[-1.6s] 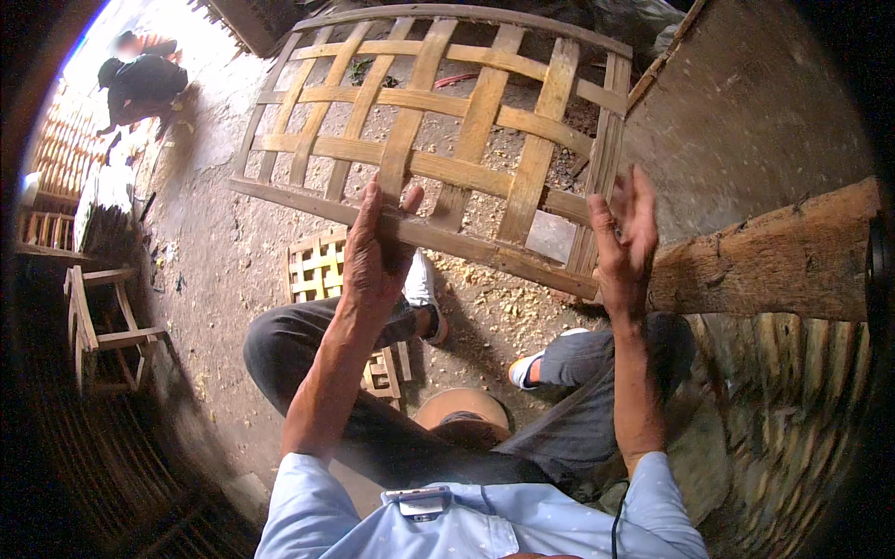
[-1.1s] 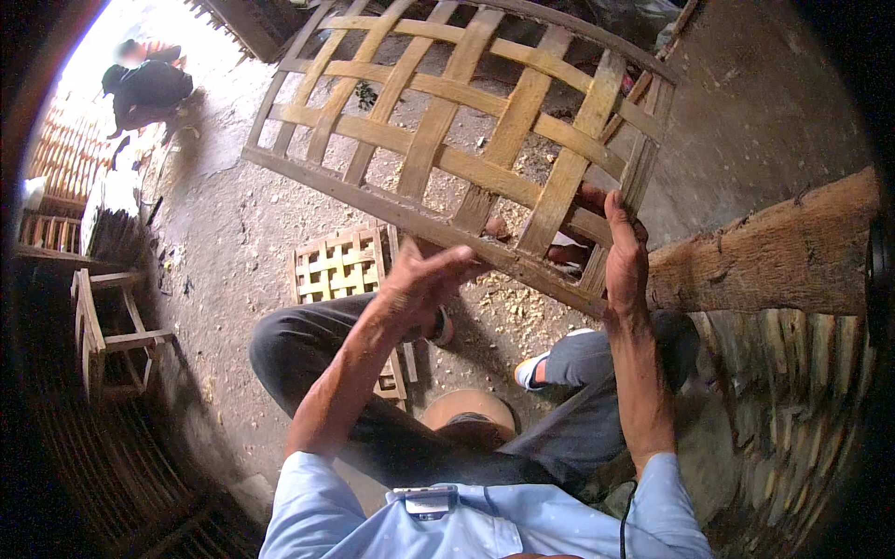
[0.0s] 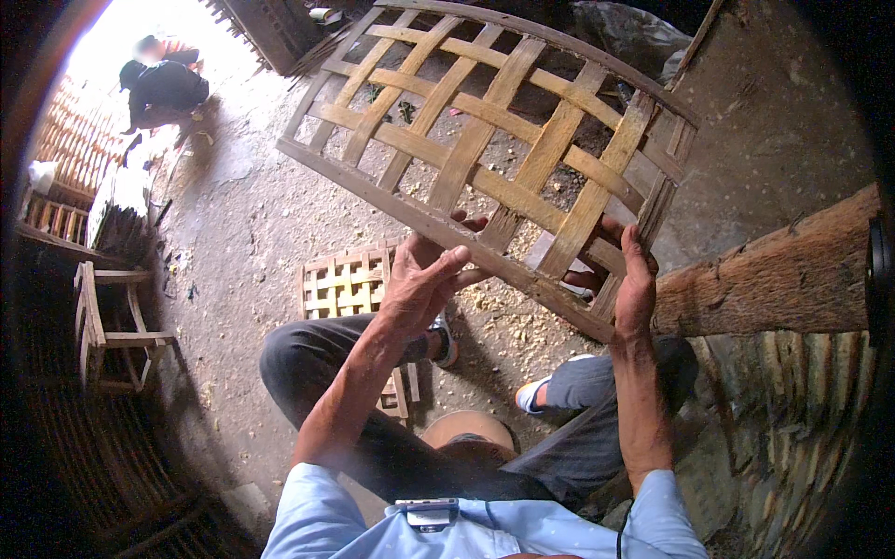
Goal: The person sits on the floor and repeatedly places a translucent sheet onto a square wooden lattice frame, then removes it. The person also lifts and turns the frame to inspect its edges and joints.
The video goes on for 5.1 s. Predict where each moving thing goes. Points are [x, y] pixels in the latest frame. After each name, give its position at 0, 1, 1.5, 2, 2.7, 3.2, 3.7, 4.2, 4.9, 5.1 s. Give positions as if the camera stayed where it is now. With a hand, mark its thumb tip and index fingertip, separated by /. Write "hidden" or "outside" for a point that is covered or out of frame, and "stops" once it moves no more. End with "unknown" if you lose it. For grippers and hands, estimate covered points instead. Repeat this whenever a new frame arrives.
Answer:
woven bamboo lattice panel with wooden frame: [492, 133] [492, 139] [527, 181] [511, 154] [480, 129] [461, 135] [489, 127] [492, 124] [476, 123] [467, 125]
left hand: [468, 250]/[464, 221] [483, 261]/[485, 236] [527, 289]/[527, 285] [467, 251]/[474, 239] [407, 224]/[414, 213] [379, 222]/[413, 208] [383, 209]/[390, 203] [354, 203]/[383, 202] [373, 203]/[387, 209] [374, 204]/[383, 207]
right hand: [636, 223]/[598, 221] [624, 236]/[596, 233] [608, 244]/[580, 244] [639, 229]/[605, 228] [661, 232]/[628, 226] [645, 227]/[611, 225] [660, 236]/[630, 231] [654, 245]/[631, 241] [659, 244]/[631, 239] [664, 242]/[640, 235]

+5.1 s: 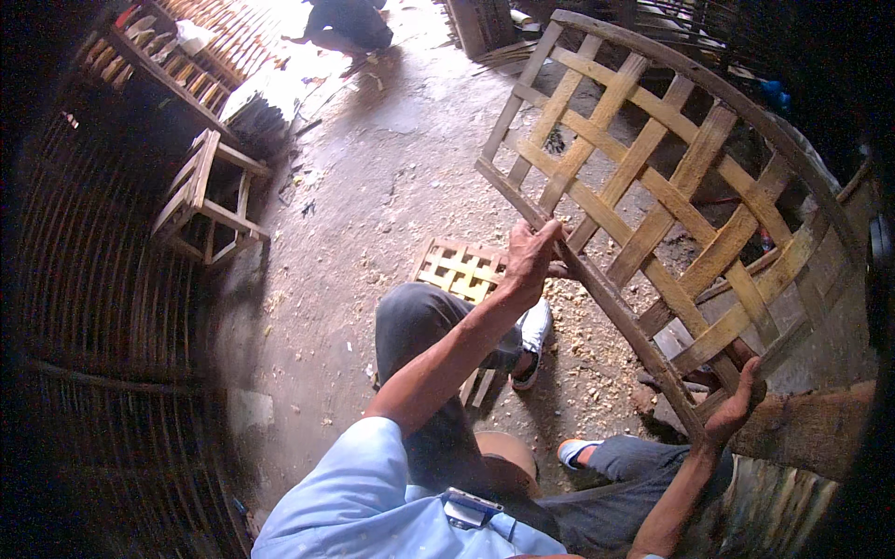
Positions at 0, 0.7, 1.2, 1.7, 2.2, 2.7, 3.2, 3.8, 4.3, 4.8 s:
woven bamboo lattice panel with wooden frame: [657, 193] [668, 188] [666, 179] [666, 178] [655, 180] [681, 185] [663, 178] [669, 175] [664, 178] [666, 185]
left hand: [558, 220]/[559, 227] [531, 201]/[534, 207] [511, 190]/[518, 193] [469, 177]/[489, 189] [462, 173]/[495, 166] [488, 164]/[509, 150] [437, 161]/[464, 151] [492, 183]/[529, 169] [515, 195]/[559, 195] [508, 197]/[577, 214]
right hand: [757, 362]/[741, 349] [762, 365]/[747, 350] [757, 364]/[750, 359] [768, 369]/[753, 358] [775, 353]/[752, 344] [778, 358]/[758, 344] [776, 354]/[755, 345] [774, 358]/[753, 349] [767, 354]/[749, 343] [757, 351]/[736, 334]

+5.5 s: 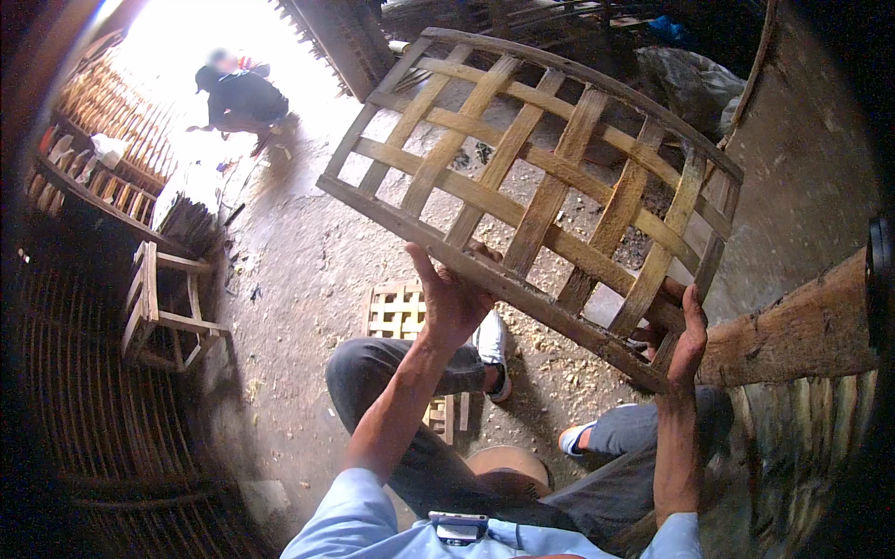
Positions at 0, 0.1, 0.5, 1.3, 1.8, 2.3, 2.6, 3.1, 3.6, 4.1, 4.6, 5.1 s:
woven bamboo lattice panel with wooden frame: [545, 182] [544, 180] [554, 175] [566, 188] [571, 188] [575, 184] [581, 179] [577, 187] [586, 202] [609, 228] stops
left hand: [397, 249]/[476, 250] [399, 251]/[475, 250] [438, 247]/[480, 235] [474, 255]/[484, 266] [476, 255]/[484, 266] [475, 254]/[490, 261] [463, 246]/[495, 251] [482, 257]/[493, 259] [494, 255]/[480, 246] [504, 260]/[497, 246] [509, 267]/[493, 243] [509, 267]/[500, 245]
right hand: [696, 285]/[661, 279] [696, 283]/[660, 277] [700, 286]/[664, 277] [670, 310]/[657, 304] [670, 314]/[646, 307] [673, 313]/[645, 304] [682, 312]/[658, 302] [668, 322]/[645, 313] [675, 324]/[655, 311] [696, 310]/[659, 293] [695, 305]/[661, 291] [688, 308]/[654, 296]

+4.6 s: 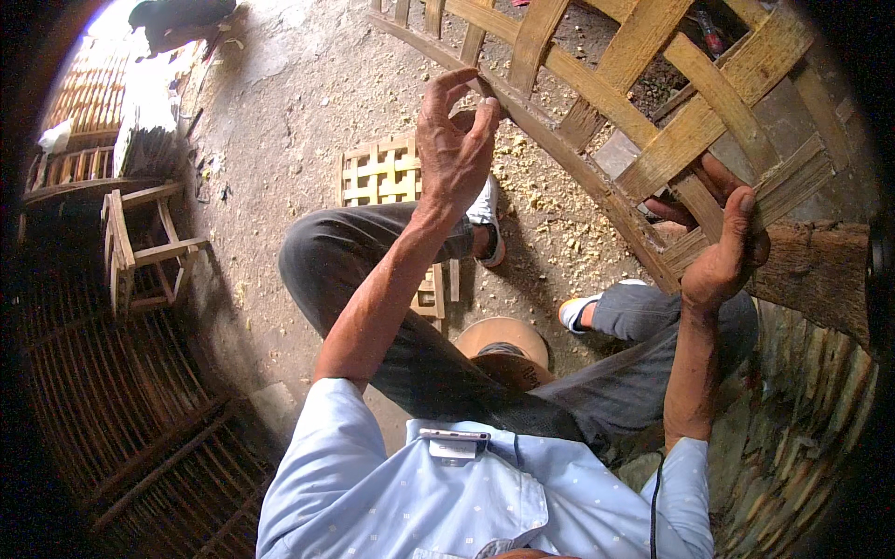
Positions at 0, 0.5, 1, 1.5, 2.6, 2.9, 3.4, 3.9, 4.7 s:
woven bamboo lattice panel with wooden frame: [636, 45] [633, 53] [625, 52] [631, 50] [618, 48] [592, 49] [591, 49] [598, 44] [600, 27]
left hand: [494, 102]/[471, 75] [494, 103]/[481, 79] [464, 95]/[469, 85] [488, 98]/[470, 70] [465, 88]/[479, 85] [450, 93]/[463, 99] [443, 83]/[473, 88] stops
right hand: [752, 188]/[701, 156] [741, 187]/[692, 159] [746, 183]/[701, 156] [755, 191]/[709, 159] [751, 186]/[702, 160] [728, 193]/[693, 169] [737, 196]/[695, 173] [731, 196]/[695, 173] [738, 196]/[694, 172]

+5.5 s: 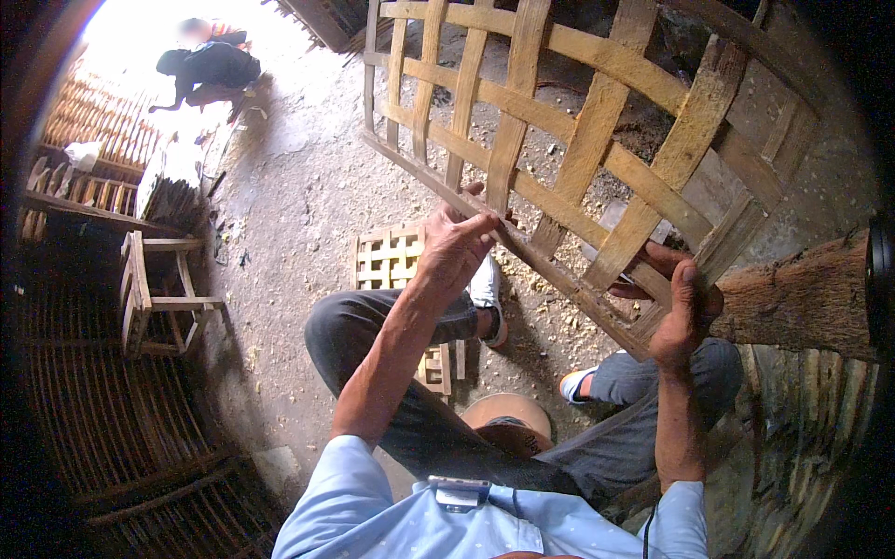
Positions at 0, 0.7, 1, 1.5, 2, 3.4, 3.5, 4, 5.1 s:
left hand: [490, 214]/[480, 189] [527, 241]/[522, 221] [516, 231]/[512, 219] [524, 243]/[519, 220] [511, 227]/[519, 219] [498, 219]/[518, 224] [498, 216]/[524, 225] [510, 215]/[513, 211] [547, 261]/[543, 252]
right hand: [685, 264]/[655, 251] [674, 266]/[645, 255] [664, 267]/[636, 261] [663, 266]/[629, 254] [685, 255]/[645, 243] [692, 242]/[662, 234] [690, 244]/[658, 236] [690, 241]/[658, 233] [666, 255]/[628, 245]

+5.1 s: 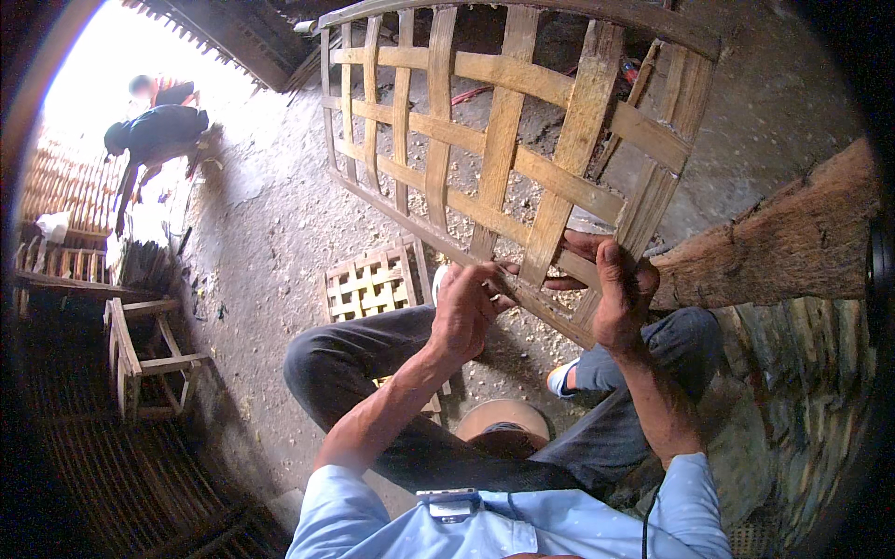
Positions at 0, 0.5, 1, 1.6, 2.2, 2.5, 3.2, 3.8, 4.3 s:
woven bamboo lattice panel with wooden frame: [489, 144] [485, 148] [491, 144] [492, 139] [500, 141] [501, 142] [493, 155] [509, 151] [487, 165]
left hand: [496, 269]/[492, 261] [444, 239]/[468, 246] [452, 242]/[464, 249] [455, 224]/[458, 239] [488, 254]/[504, 256] [515, 277]/[521, 275] [517, 282]/[531, 271] [547, 308]/[558, 288] [552, 317]/[554, 293]
right hand: [608, 241]/[570, 238] [603, 249]/[565, 244] [614, 241]/[573, 238] [635, 217]/[590, 219] [628, 223]/[587, 222] [628, 223]/[584, 225] [597, 241]/[558, 238] [616, 222]/[574, 223] [582, 245]/[547, 241]

